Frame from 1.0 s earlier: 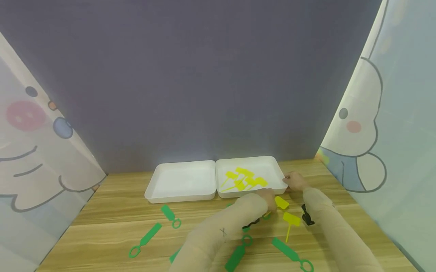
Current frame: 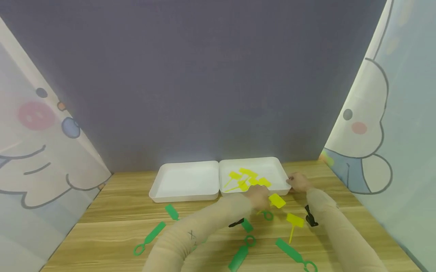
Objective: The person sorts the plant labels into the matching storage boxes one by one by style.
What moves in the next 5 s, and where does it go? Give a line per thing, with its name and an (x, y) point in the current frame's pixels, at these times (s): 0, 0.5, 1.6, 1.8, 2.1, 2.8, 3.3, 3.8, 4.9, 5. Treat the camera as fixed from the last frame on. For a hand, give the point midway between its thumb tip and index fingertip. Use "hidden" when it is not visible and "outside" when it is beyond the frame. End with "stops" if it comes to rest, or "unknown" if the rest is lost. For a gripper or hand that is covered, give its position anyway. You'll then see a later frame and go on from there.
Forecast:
yellow T-shaped plant label: (277, 200) (258, 177) (242, 184) (242, 184) (242, 184) (242, 185) (242, 185) hidden hidden hidden
left hand: (270, 211) (251, 186) (232, 178) (233, 181) (233, 182) (231, 182) (231, 179) (243, 182) (286, 239) (293, 248)

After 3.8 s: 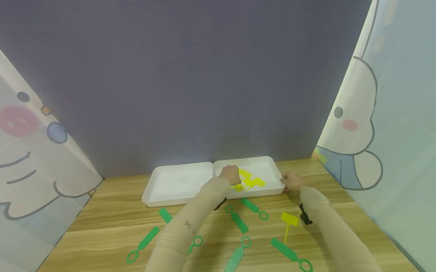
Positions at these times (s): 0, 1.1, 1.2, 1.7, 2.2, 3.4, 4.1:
yellow T-shaped plant label: (290, 219) (290, 219) (290, 219) (291, 219) (290, 219) (285, 220) (265, 204)
left hand: (239, 183) (283, 238) (289, 247) (289, 237) (281, 232) (273, 227) (251, 217)

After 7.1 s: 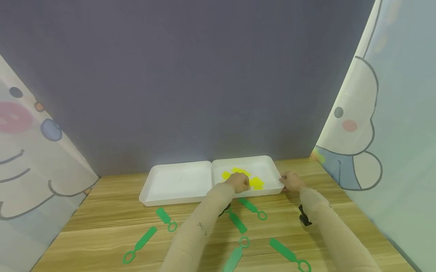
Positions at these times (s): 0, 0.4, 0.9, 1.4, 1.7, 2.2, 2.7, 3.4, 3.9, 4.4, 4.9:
left hand: (249, 192) (246, 191) (230, 204) (194, 208) (168, 194) (142, 179) (140, 189) stops
right hand: (282, 182) (282, 183) (283, 183) (285, 178) (283, 176) (272, 187) (267, 204) (275, 229) (284, 249) (287, 255) (288, 254)

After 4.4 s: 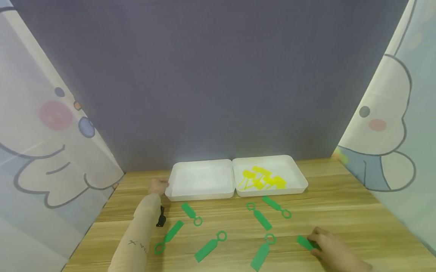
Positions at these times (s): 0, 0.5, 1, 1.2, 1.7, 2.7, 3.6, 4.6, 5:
green plant tag with ring: (315, 249) (315, 249) (315, 248) (316, 249) (313, 245) (305, 236) (307, 238) (305, 232) (305, 234)
right hand: (314, 254) (315, 253) (314, 255) (318, 258) (315, 255) (309, 241) (320, 251) (299, 233) (300, 235)

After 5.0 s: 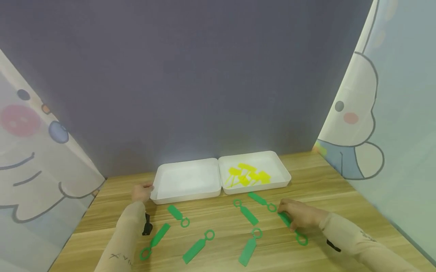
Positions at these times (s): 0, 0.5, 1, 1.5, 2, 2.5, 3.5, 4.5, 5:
right hand: (286, 227) (285, 229) (287, 234) (286, 232) (286, 230) (289, 230) (290, 236) stops

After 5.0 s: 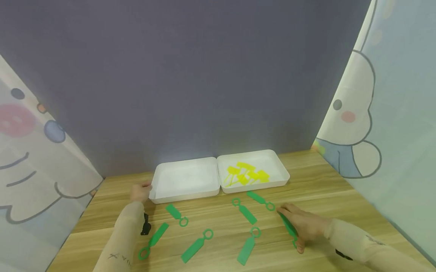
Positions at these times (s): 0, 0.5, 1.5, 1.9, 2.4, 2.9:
green plant tag with ring: (291, 230) (290, 229) (291, 226) (291, 228) (291, 224) (277, 212)
right hand: (288, 234) (288, 236) (286, 230) (288, 223) (291, 213) (277, 200)

